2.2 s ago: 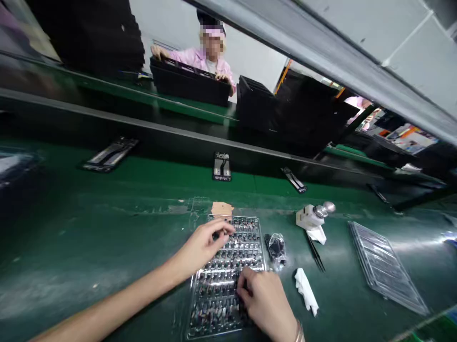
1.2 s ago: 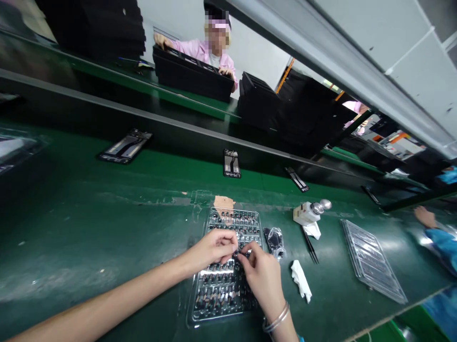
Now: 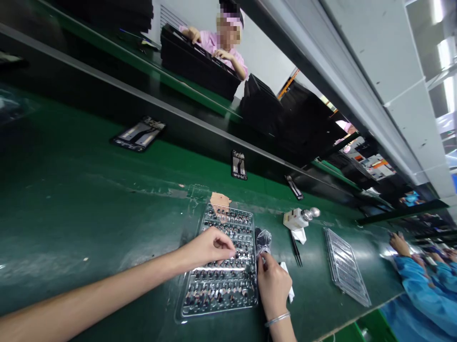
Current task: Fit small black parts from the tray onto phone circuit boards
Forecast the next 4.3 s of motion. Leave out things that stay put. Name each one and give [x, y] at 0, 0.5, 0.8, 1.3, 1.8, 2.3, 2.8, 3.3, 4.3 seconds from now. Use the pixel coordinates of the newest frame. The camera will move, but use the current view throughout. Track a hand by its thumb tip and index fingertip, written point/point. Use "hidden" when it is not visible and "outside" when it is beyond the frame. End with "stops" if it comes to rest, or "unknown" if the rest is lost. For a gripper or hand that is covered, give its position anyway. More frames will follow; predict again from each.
small black camera part: [236, 254] [238, 263] [238, 262] [237, 263] [238, 263] [239, 256] [240, 255] [242, 259] [244, 258]
left hand: [237, 256]/[237, 261] [242, 264]/[239, 271] [240, 264]/[237, 271] [238, 261]/[235, 268] [239, 261]/[237, 269] [240, 254]/[238, 262] [241, 257]/[239, 264] [243, 259]/[241, 266] [243, 260]/[242, 267]
right hand: [263, 257]/[261, 257] [246, 264]/[246, 269] [240, 267]/[240, 263] [241, 272]/[238, 269] [244, 274]/[242, 269] [244, 274]/[245, 260] [252, 272]/[257, 257] [252, 272]/[254, 258] [253, 276]/[248, 264]

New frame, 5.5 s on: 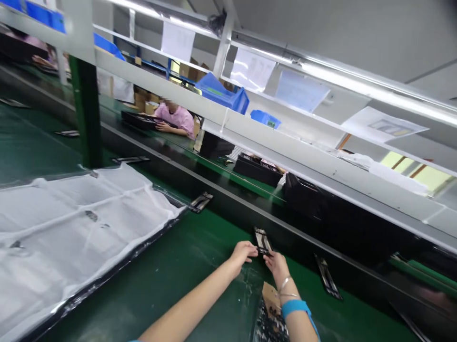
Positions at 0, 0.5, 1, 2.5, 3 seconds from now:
phone with exposed circuit board: [263, 241] hidden hidden outside outside
left hand: [257, 243]/[257, 242] [272, 303]/[270, 306] [280, 336]/outside outside outside

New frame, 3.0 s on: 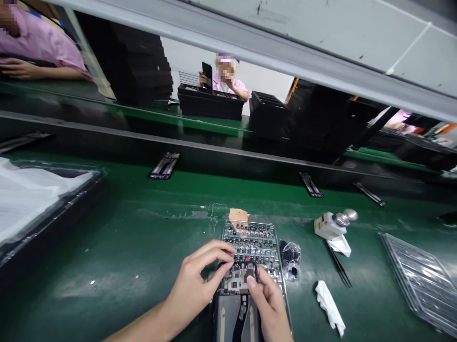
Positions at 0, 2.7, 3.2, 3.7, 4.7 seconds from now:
phone with exposed circuit board: [239, 304] hidden hidden [237, 288] [246, 296]

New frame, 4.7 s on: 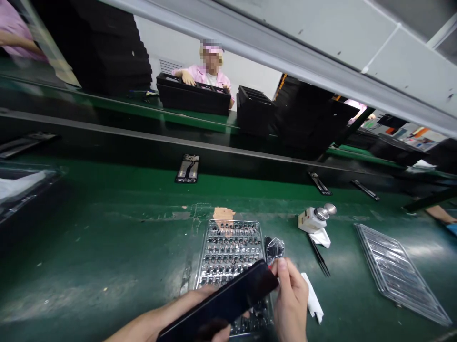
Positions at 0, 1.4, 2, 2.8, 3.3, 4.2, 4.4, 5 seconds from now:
phone with exposed circuit board: [218, 306] [212, 180] stops
small black camera part: hidden [232, 260] [230, 259] [230, 262] [232, 263] [229, 267] [230, 266] [233, 280]
right hand: [279, 260]/[273, 277] [235, 261]/[234, 262] [237, 265]/[232, 255] [234, 265]/[233, 268] [248, 272]/[248, 279] [281, 273]/[280, 268] [279, 270]/[279, 268] [240, 291]/[237, 290]

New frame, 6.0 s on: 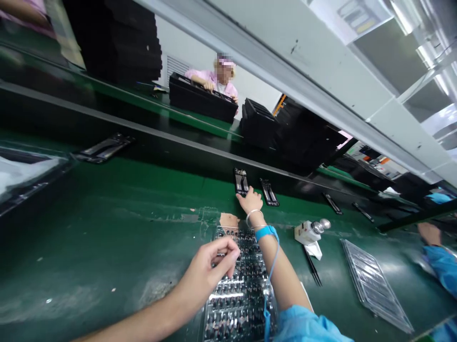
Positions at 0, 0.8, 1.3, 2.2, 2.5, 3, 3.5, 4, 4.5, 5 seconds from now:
phone with exposed circuit board: [241, 181] [230, 211] [258, 294] [247, 302] [247, 302] [245, 304] [236, 312] [229, 311] [242, 281] [231, 286]
small black camera part: [239, 251] [221, 219] [250, 306] hidden hidden hidden hidden hidden hidden hidden
left hand: [240, 250]/[235, 265] [223, 218]/[223, 226] [254, 292]/[249, 303] [235, 275]/[246, 274] [236, 277]/[245, 273] [247, 279]/[248, 264] [246, 278]/[247, 277] [243, 274]/[244, 269] [247, 296]/[263, 257] [232, 258]/[267, 293]
right hand: [242, 193]/[249, 188] [245, 227]/[252, 208] [267, 256]/[261, 246] [254, 281]/[248, 264] [255, 278]/[249, 264] [253, 272]/[251, 270] [249, 273]/[255, 286] [249, 273]/[253, 285] [276, 259]/[270, 249] [270, 269]/[266, 281]

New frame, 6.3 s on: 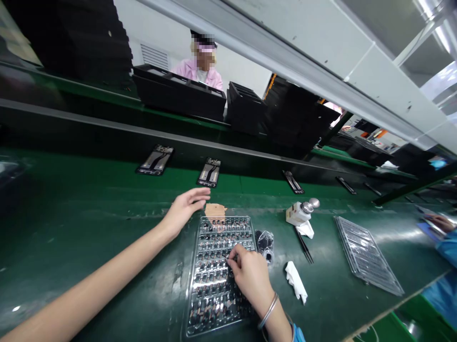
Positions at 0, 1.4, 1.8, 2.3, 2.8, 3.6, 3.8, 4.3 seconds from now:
small black camera part: hidden [223, 257] [224, 256] [224, 260] [224, 259] [224, 260] [224, 260] [229, 269]
left hand: [208, 200]/[209, 189] [224, 249]/[217, 261] [227, 255]/[221, 266] [227, 260]/[221, 269] [227, 259]/[221, 270] [227, 259]/[221, 271] [228, 259]/[222, 270] [230, 266]/[225, 277]
right hand: [233, 260]/[230, 261] [233, 258]/[235, 259] [276, 266]/[277, 270] [266, 268]/[266, 273] [263, 271]/[268, 278] [272, 263]/[270, 259] [272, 261]/[271, 261] [234, 278]/[231, 275]

